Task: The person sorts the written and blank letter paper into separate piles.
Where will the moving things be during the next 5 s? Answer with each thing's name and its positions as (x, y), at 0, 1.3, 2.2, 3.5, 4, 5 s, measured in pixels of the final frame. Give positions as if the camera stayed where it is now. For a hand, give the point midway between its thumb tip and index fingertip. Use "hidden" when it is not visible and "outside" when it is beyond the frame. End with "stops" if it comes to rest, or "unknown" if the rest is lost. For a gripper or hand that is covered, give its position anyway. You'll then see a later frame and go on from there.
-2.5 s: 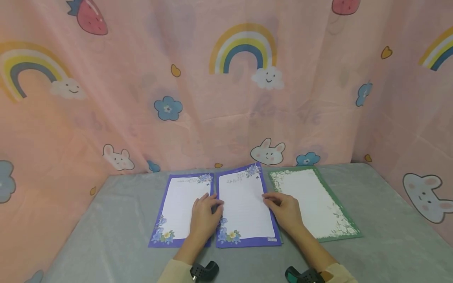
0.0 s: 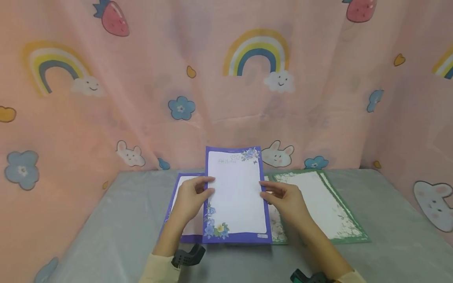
purple-bordered written letter paper: (236, 194) (192, 191) (195, 206) stops
left hand: (221, 184) (180, 183) (185, 200) (219, 197) (232, 202) (236, 206)
right hand: (266, 188) (219, 189) (220, 205) (254, 197) (277, 199) (277, 201)

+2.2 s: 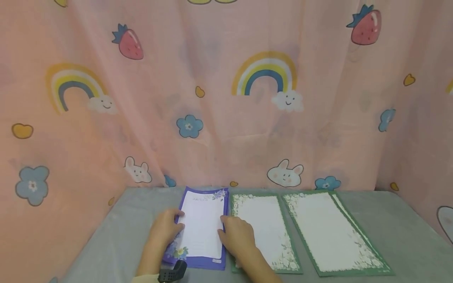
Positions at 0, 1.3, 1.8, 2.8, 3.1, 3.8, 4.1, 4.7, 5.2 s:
left hand: (190, 218) (226, 216) (239, 222) (244, 226) stops
right hand: (226, 225) (262, 217) (287, 219) stops

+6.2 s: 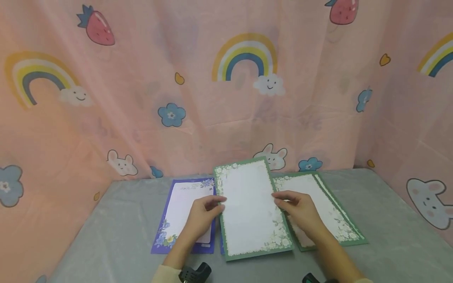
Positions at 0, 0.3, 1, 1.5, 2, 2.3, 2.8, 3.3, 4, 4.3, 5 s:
green-bordered blank letter paper: (251, 207) (255, 204) (280, 191) (300, 187) (305, 190) (306, 194) (308, 201) (307, 207) (308, 209) stops
left hand: (232, 202) (235, 200) (256, 179) (273, 173) (281, 185) (281, 189) (290, 200) (292, 208) (295, 213) stops
right hand: (279, 195) (286, 192) (315, 178) (336, 172) (338, 174) (337, 178) (334, 183) (333, 191) (334, 199) stops

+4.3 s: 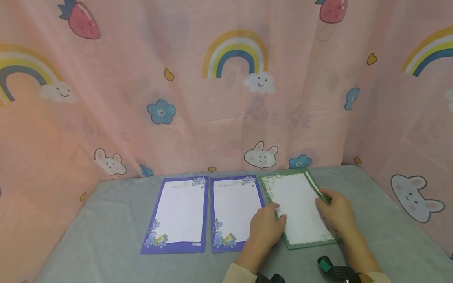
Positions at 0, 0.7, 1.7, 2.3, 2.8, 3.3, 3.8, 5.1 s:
purple-bordered written letter paper: (239, 211) (239, 211) (239, 211) (239, 211) (241, 209) (240, 208) (241, 207) (224, 199)
left hand: (288, 209) (289, 209) (235, 201) (227, 208) (228, 209) (227, 208) (225, 205) (206, 190)
right hand: (323, 194) (323, 195) (271, 198) (267, 205) (267, 203) (267, 205) (267, 203) (256, 195)

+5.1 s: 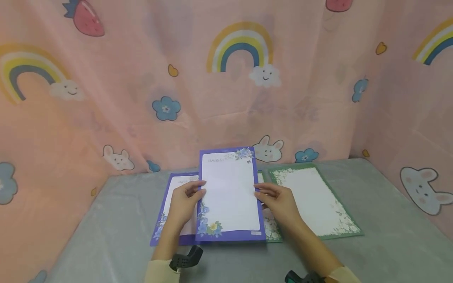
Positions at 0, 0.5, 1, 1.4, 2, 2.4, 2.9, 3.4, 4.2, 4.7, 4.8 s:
purple-bordered written letter paper: (229, 193) (208, 186) (186, 190) (184, 196) (185, 203) stops
left hand: (212, 185) (191, 178) (170, 179) (167, 184) (171, 192) (173, 196) (176, 199) (176, 199) (185, 192) (219, 196) (222, 198)
right hand: (261, 189) (241, 183) (215, 188) (212, 195) (212, 205) (212, 206) (213, 209) (212, 210) (221, 203) (254, 197) (260, 196)

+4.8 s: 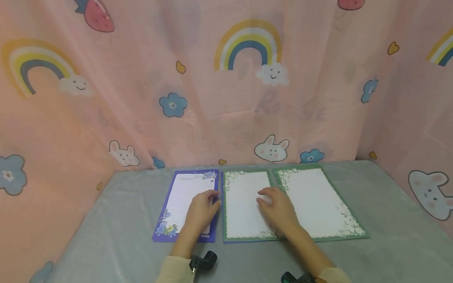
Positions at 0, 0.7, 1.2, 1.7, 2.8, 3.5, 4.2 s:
green-bordered blank letter paper: (251, 203) (251, 203) (251, 202) (251, 200) (249, 197) (252, 194) (272, 186)
left hand: (226, 197) (236, 203) (236, 203) (236, 203) (231, 193) (232, 189) (250, 182)
right hand: (264, 196) (275, 197) (276, 198) (277, 197) (277, 190) (283, 186) (303, 176)

